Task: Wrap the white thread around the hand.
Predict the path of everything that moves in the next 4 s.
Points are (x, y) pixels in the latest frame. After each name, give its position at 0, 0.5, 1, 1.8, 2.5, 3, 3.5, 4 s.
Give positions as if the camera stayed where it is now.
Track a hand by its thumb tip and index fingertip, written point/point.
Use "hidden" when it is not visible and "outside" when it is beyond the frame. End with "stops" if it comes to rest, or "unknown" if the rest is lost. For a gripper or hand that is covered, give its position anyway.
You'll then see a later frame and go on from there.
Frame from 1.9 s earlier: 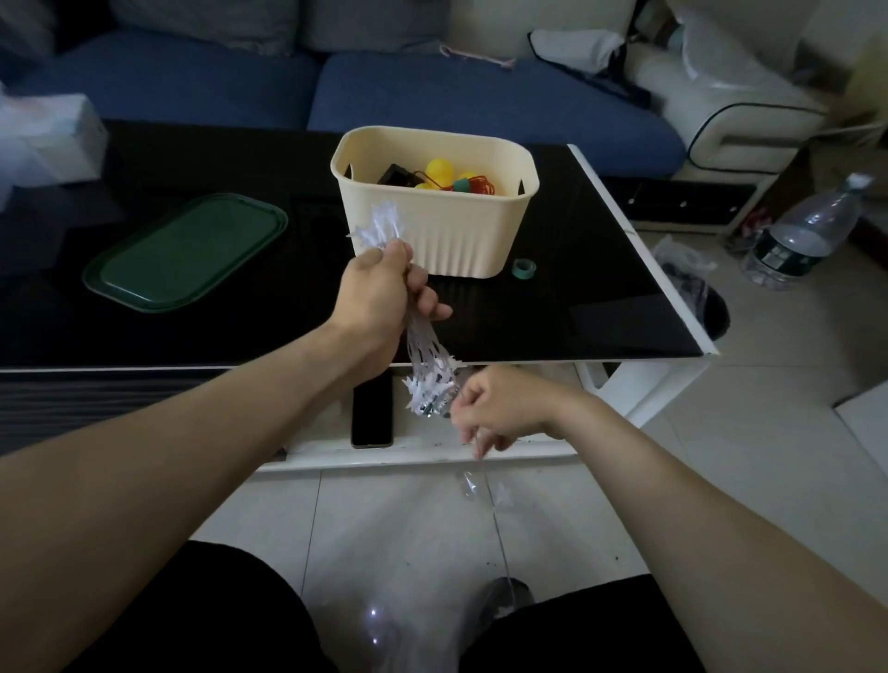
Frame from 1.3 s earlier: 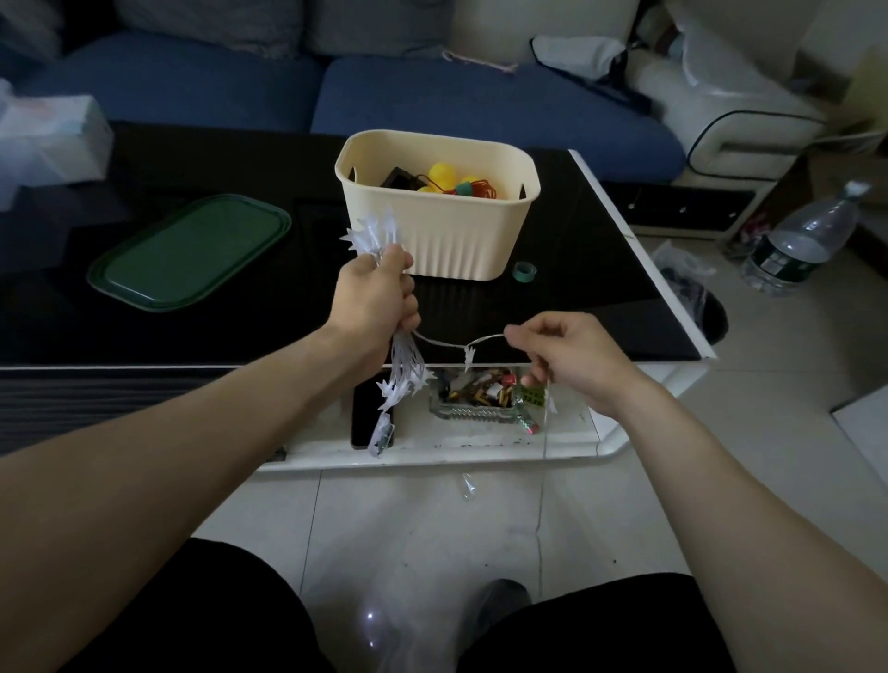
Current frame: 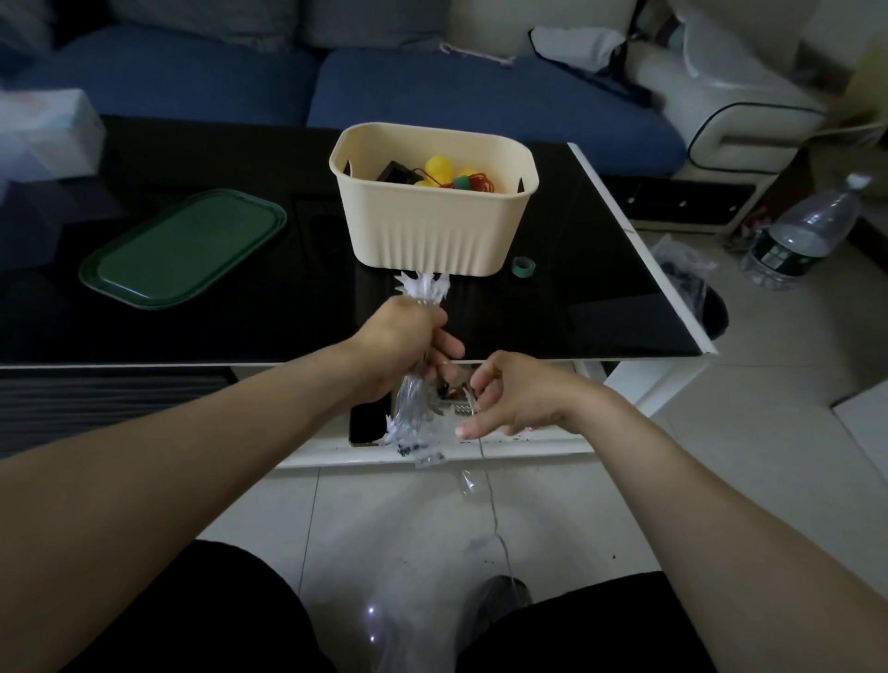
white star string lights: (416, 375) (409, 357) (435, 372) (410, 366) (414, 345) (405, 351) (397, 362) (420, 353)
left hand: (434, 315)/(447, 333) (427, 294)/(437, 307) (459, 309)/(480, 339) (427, 300)/(436, 330) (411, 263)/(419, 277) (395, 276)/(397, 277) (404, 287)/(407, 297) (425, 285)/(434, 295)
right hand: (454, 434)/(467, 391) (485, 331)/(475, 337) (471, 308)/(470, 306) (417, 369)/(432, 283) (455, 376)/(477, 394) (524, 409)/(546, 427) (531, 322)/(529, 313) (482, 341)/(482, 345)

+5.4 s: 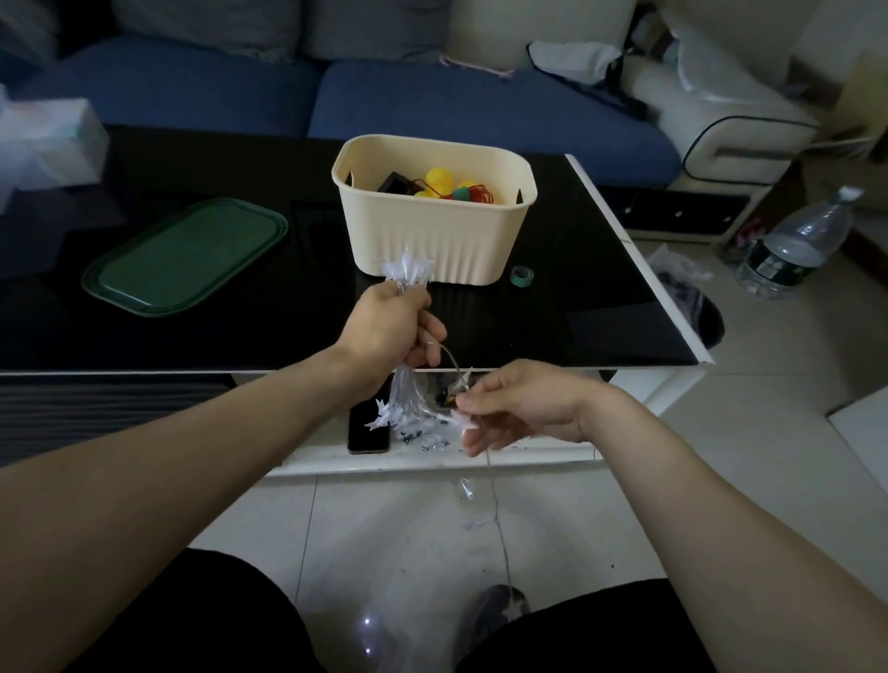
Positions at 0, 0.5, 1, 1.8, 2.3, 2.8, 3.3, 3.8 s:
white star string lights: (405, 364) (414, 369) (431, 385) (428, 386) (431, 382) (416, 340) (383, 331) (374, 329)
left hand: (417, 291)/(427, 308) (434, 302)/(440, 318) (461, 328)/(474, 349) (465, 330)/(460, 358) (471, 320)/(465, 351) (411, 260)/(424, 282) (358, 238)/(375, 259) (342, 234)/(363, 252)
right hand: (455, 401)/(469, 424) (482, 331)/(466, 339) (457, 327)/(464, 329) (460, 318)/(477, 329) (456, 313)/(465, 360) (445, 411)/(450, 397) (472, 444)/(465, 443) (462, 426)/(466, 449)

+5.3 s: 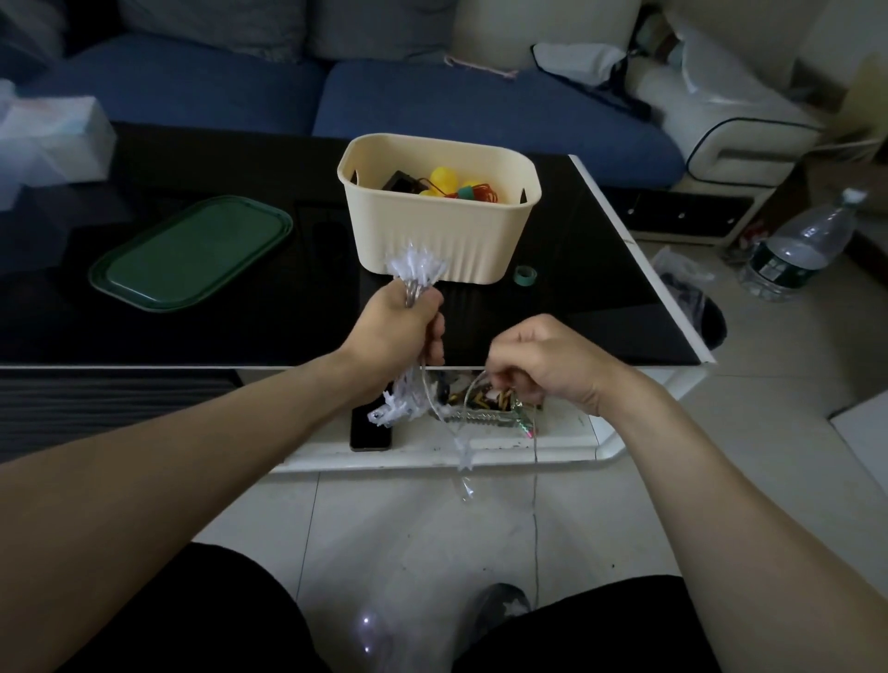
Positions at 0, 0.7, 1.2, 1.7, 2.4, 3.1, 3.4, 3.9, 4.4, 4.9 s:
white star string lights: (413, 358) (424, 404) (383, 405) (397, 366) (424, 381) (419, 389) (418, 358) (380, 332) (391, 320) (407, 340)
left hand: (433, 291)/(435, 308) (458, 358)/(472, 380) (430, 366)/(432, 385) (426, 302)/(432, 317) (462, 331)/(467, 351) (450, 336)/(453, 358) (429, 286)/(444, 313) (362, 248)/(380, 264) (369, 250)/(389, 258) (402, 263)/(410, 273)
right hand: (482, 369)/(497, 393) (442, 403)/(470, 383) (448, 433)/(469, 429) (457, 338)/(444, 367) (462, 318)/(470, 322) (448, 353)/(454, 319) (441, 361)/(456, 380) (459, 399)/(470, 416) (509, 335)/(515, 350) (492, 326)/(490, 346)

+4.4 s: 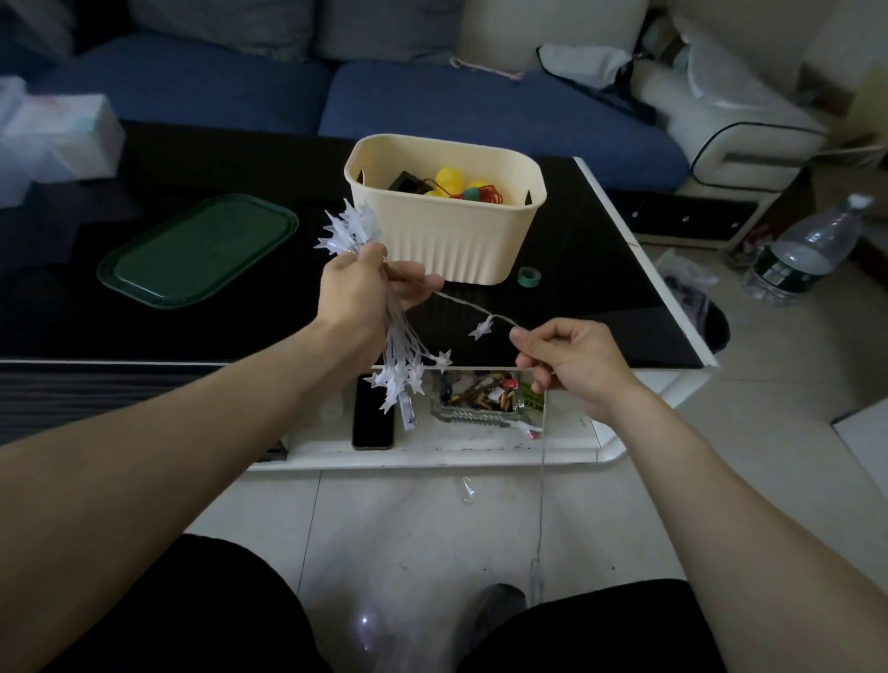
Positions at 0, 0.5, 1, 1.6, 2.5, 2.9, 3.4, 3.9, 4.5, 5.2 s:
white star string lights: (395, 319) (411, 339) (434, 368) (441, 368) (424, 370) (437, 370) (439, 371) (438, 396) (432, 381) (429, 337)
left hand: (375, 250)/(395, 258) (407, 263)/(415, 273) (443, 299)/(453, 312) (448, 294)/(460, 307) (438, 300)/(433, 301) (454, 296)/(455, 309) (454, 309)/(465, 321) (470, 331)/(475, 353) (449, 309)/(458, 336) (422, 263)/(437, 280)
right hand: (513, 336)/(518, 350) (496, 326)/(494, 347) (504, 460)/(504, 456) (571, 397)/(568, 423) (534, 351)/(515, 352) (518, 341)/(502, 340) (489, 360)/(483, 367) (470, 346)/(478, 353) (460, 354)/(451, 304) (462, 394)/(460, 375)

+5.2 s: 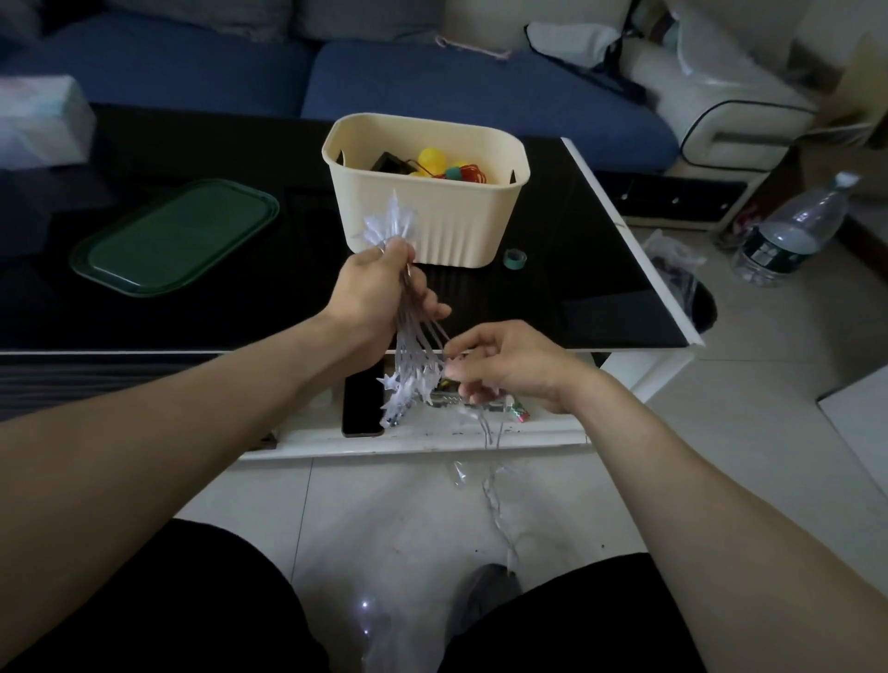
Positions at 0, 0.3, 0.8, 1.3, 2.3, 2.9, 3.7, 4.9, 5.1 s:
white star string lights: (411, 319) (395, 325) (392, 328) (393, 333) (394, 339) (401, 332) (362, 317) (401, 373) (396, 381)
left hand: (402, 244)/(417, 260) (390, 243)/(400, 258) (391, 241)/(402, 260) (400, 249)/(407, 272) (407, 257)/(414, 279) (403, 253)/(410, 267) (341, 235)/(354, 239) (436, 314)/(445, 334) (441, 320)/(450, 342)
right hand: (446, 376)/(445, 358) (445, 377)/(459, 372) (468, 373)/(461, 379) (474, 382)/(473, 391) (526, 406)/(521, 412) (407, 403)/(419, 406) (460, 377)/(486, 408) (432, 363)/(439, 356) (430, 375)/(465, 355)

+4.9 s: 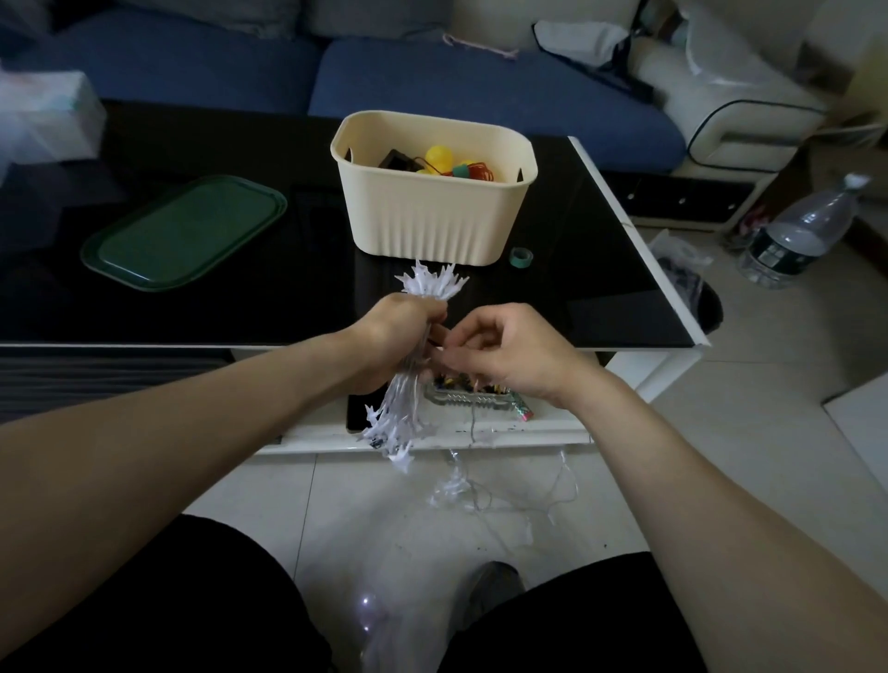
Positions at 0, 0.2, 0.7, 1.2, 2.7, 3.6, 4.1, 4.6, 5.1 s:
white star string lights: (408, 369) (403, 377) (399, 337) (415, 352) (414, 362) (417, 315) (389, 328) (402, 337) (410, 379)
left hand: (443, 311)/(452, 332) (448, 317)/(457, 339) (419, 278)/(416, 286) (432, 278)/(445, 308) (458, 297)/(454, 323) (416, 251)/(426, 263) (375, 257)/(381, 260) (413, 269)/(417, 275) (443, 327)/(456, 349)
right hand: (439, 360)/(446, 353) (437, 372)/(472, 353) (467, 348)/(463, 348) (455, 301)/(454, 306) (450, 297)/(449, 332) (470, 360)/(480, 352) (490, 380)/(497, 387) (458, 360)/(459, 365) (447, 398)/(464, 369)

